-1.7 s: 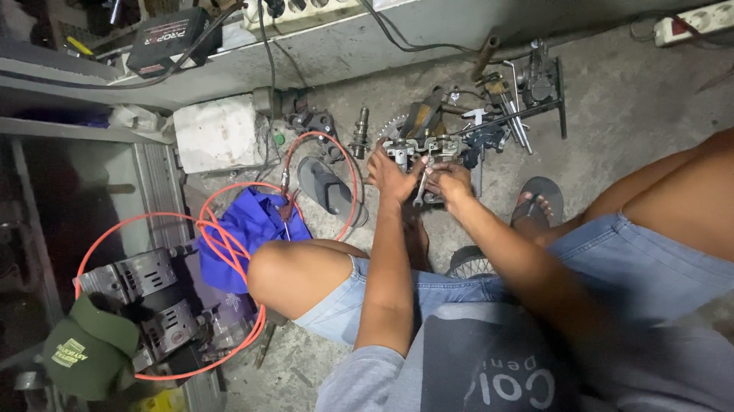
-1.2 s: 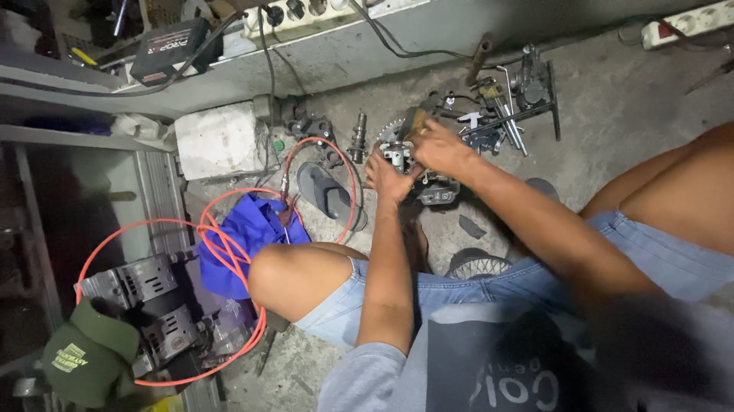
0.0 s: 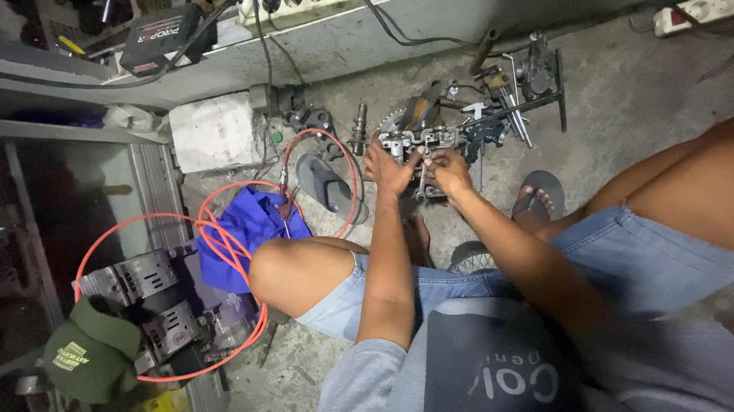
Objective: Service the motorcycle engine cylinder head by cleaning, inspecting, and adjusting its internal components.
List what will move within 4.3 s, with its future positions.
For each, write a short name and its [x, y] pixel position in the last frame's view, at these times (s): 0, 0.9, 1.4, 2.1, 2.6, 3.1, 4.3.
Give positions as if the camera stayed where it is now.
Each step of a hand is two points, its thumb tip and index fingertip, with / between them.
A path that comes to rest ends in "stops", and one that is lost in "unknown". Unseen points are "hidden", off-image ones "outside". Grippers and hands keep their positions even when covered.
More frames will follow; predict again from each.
silver engine cylinder head: [415, 160] [420, 159] [421, 156] [420, 158] [414, 160] [402, 141] [394, 136]
small silver wrench: [423, 179] [422, 152] [428, 161] [462, 142] [465, 153] [485, 169] hidden
left hand: [425, 155]/[380, 136] [426, 160]/[381, 135] [429, 155]/[381, 132] [405, 135]/[374, 132] [394, 133]/[367, 133] [414, 139]/[348, 130] [354, 146]/[336, 150]
right hand: [423, 160]/[428, 155] [428, 147]/[425, 153] [431, 160]/[432, 154] [446, 139]/[443, 137] [460, 139]/[459, 137] [478, 161]/[483, 154] [465, 157]/[468, 135]

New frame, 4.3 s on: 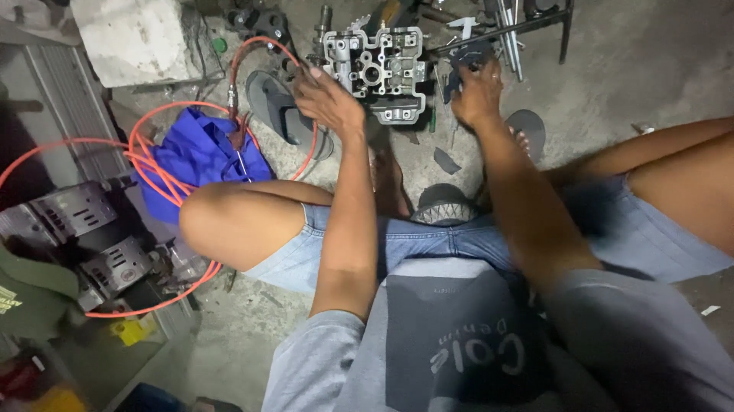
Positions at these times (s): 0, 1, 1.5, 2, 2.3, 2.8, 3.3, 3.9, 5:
silver engine cylinder head: [374, 72] [374, 72] [374, 72] [354, 61] [372, 56] [364, 65] stops
dark blue rag: [468, 59] [368, 117] [404, 142] [380, 130] [377, 68] [318, 48] [307, 51] [347, 33] [401, 129]
left hand: [313, 75]/[294, 75] [395, 88]/[441, 68] [458, 94]/[456, 91] [420, 76]/[390, 51] [400, 84]/[336, 120] [391, 92]/[367, 111] [391, 92]/[369, 108] [392, 90]/[371, 104] [380, 91]/[375, 104]
right hand: [451, 91]/[458, 63] [462, 59]/[455, 67] [484, 39]/[455, 62] [431, 79]/[432, 58] [426, 30]/[420, 17] [420, 25]/[373, 7] [401, 25]/[388, 22] outside [425, 97]/[425, 91]

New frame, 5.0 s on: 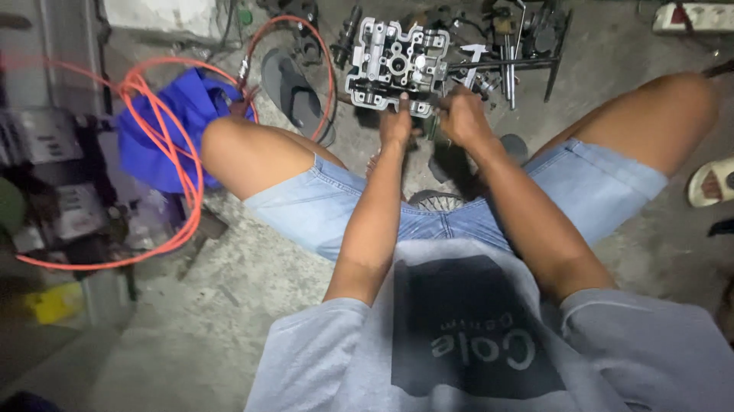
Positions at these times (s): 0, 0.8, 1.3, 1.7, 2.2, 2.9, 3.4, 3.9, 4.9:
dark blue rag: [444, 108] [425, 115] [426, 110] [426, 107] [435, 91] [418, 101] [456, 84] [464, 81] [426, 78]
left hand: [406, 92]/[392, 108] [403, 112]/[399, 112] [411, 114]/[408, 109] [417, 101]/[407, 109] [404, 100]/[396, 96] [404, 105]/[403, 102] [381, 101]/[387, 111] [382, 104]/[387, 109] [396, 122]/[389, 121]
right hand: [437, 112]/[436, 107] [440, 125]/[437, 115] [447, 89]/[447, 97] [426, 95]/[427, 90] [445, 95]/[444, 86] [411, 118]/[420, 96] [445, 90]/[455, 82] [451, 72]/[461, 77] [428, 86]/[427, 67]

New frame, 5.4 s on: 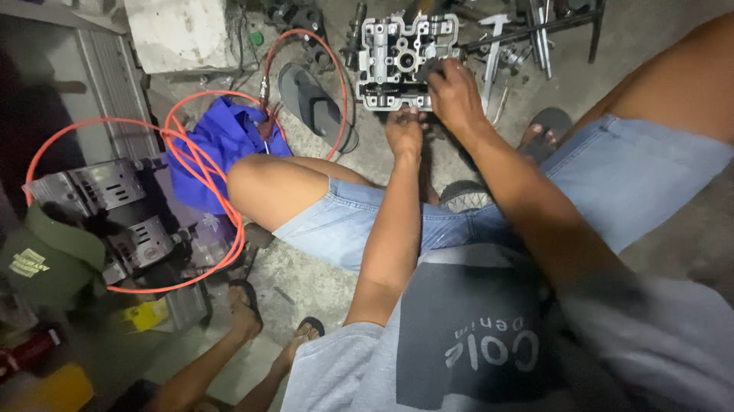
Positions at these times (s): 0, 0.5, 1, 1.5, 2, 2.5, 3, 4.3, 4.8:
silver engine cylinder head: [407, 62] [407, 61] [411, 58] [415, 62] [414, 59] [412, 57] [416, 59] [415, 52] [413, 48]
dark blue rag: [432, 69] [435, 59] [443, 60] [440, 65] [438, 31] [432, 63] [427, 8] [460, 25] [492, 94]
left hand: [414, 106]/[410, 108] [414, 106]/[409, 105] [418, 103]/[414, 106] [422, 108]/[417, 109] [420, 104]/[416, 107] [420, 102]/[417, 104] [425, 101]/[420, 105] [424, 96]/[418, 99] [420, 92]/[416, 95]
right hand: [437, 83]/[438, 83] [448, 84]/[439, 102] [439, 75]/[444, 66] [443, 89]/[437, 74] [444, 42]/[432, 24] [437, 74]/[428, 72] [451, 51]/[422, 17] [474, 69]/[452, 36] [499, 84]/[486, 74]

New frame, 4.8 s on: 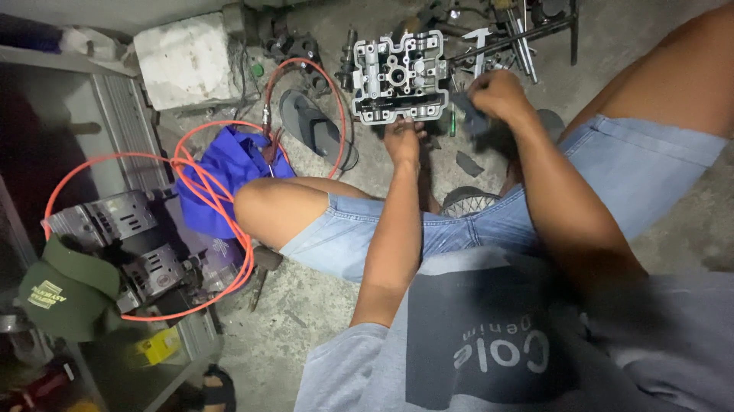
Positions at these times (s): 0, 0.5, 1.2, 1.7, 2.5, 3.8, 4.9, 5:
silver engine cylinder head: [398, 78] [394, 86] [392, 95] [393, 89] [387, 76] stops
dark blue rag: [470, 112] [492, 73] [499, 26] stops
gray sandpaper piece: [468, 164] [468, 164] [463, 160] [459, 152] [442, 80] [429, 57] [404, 81] [408, 79]
left hand: [408, 117]/[405, 120] [408, 123]/[399, 129] [408, 123]/[399, 132] [406, 119]/[398, 128] [436, 92]/[434, 88] [431, 83]/[411, 68] [410, 104]/[410, 109] [409, 104]/[408, 112]
right hand: [479, 103]/[467, 96] [492, 72]/[496, 66] [467, 164]/[467, 165] [457, 153]/[459, 158] [453, 67]/[448, 67] [460, 54]/[459, 46] [489, 106]/[503, 103] [491, 113]/[504, 103]

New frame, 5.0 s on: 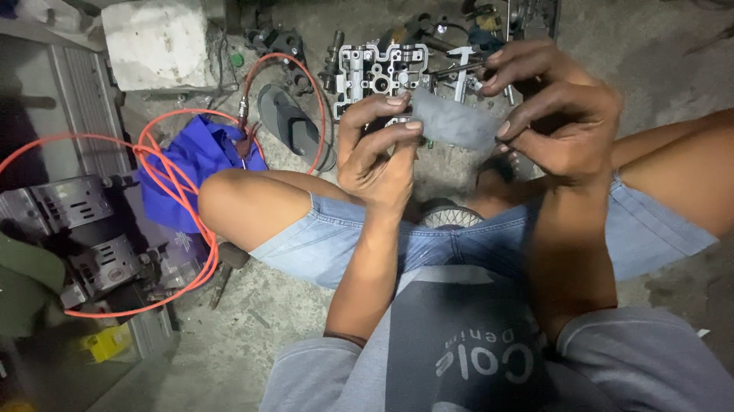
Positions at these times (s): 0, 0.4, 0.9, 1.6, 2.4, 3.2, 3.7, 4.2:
silver engine cylinder head: [382, 81] [382, 81] [389, 90] [392, 102] [387, 99] [395, 109] stops
gray sandpaper piece: [455, 120] [456, 81] [430, 99] [429, 104] [429, 84] [434, 96] [438, 79] [449, 64]
left hand: [415, 118]/[414, 127] [434, 112]/[411, 119] [417, 109]/[379, 137] [417, 137]/[379, 155] [412, 132]/[377, 151] [420, 143]/[384, 159] [422, 136]/[382, 158] [422, 145]/[393, 150]
right hand: [492, 136]/[504, 128] [458, 65]/[465, 56] [433, 86]/[444, 89] [433, 97]/[442, 99] [430, 74]/[440, 80] [442, 82]/[452, 88] [439, 70]/[449, 70] [441, 64]/[452, 70]

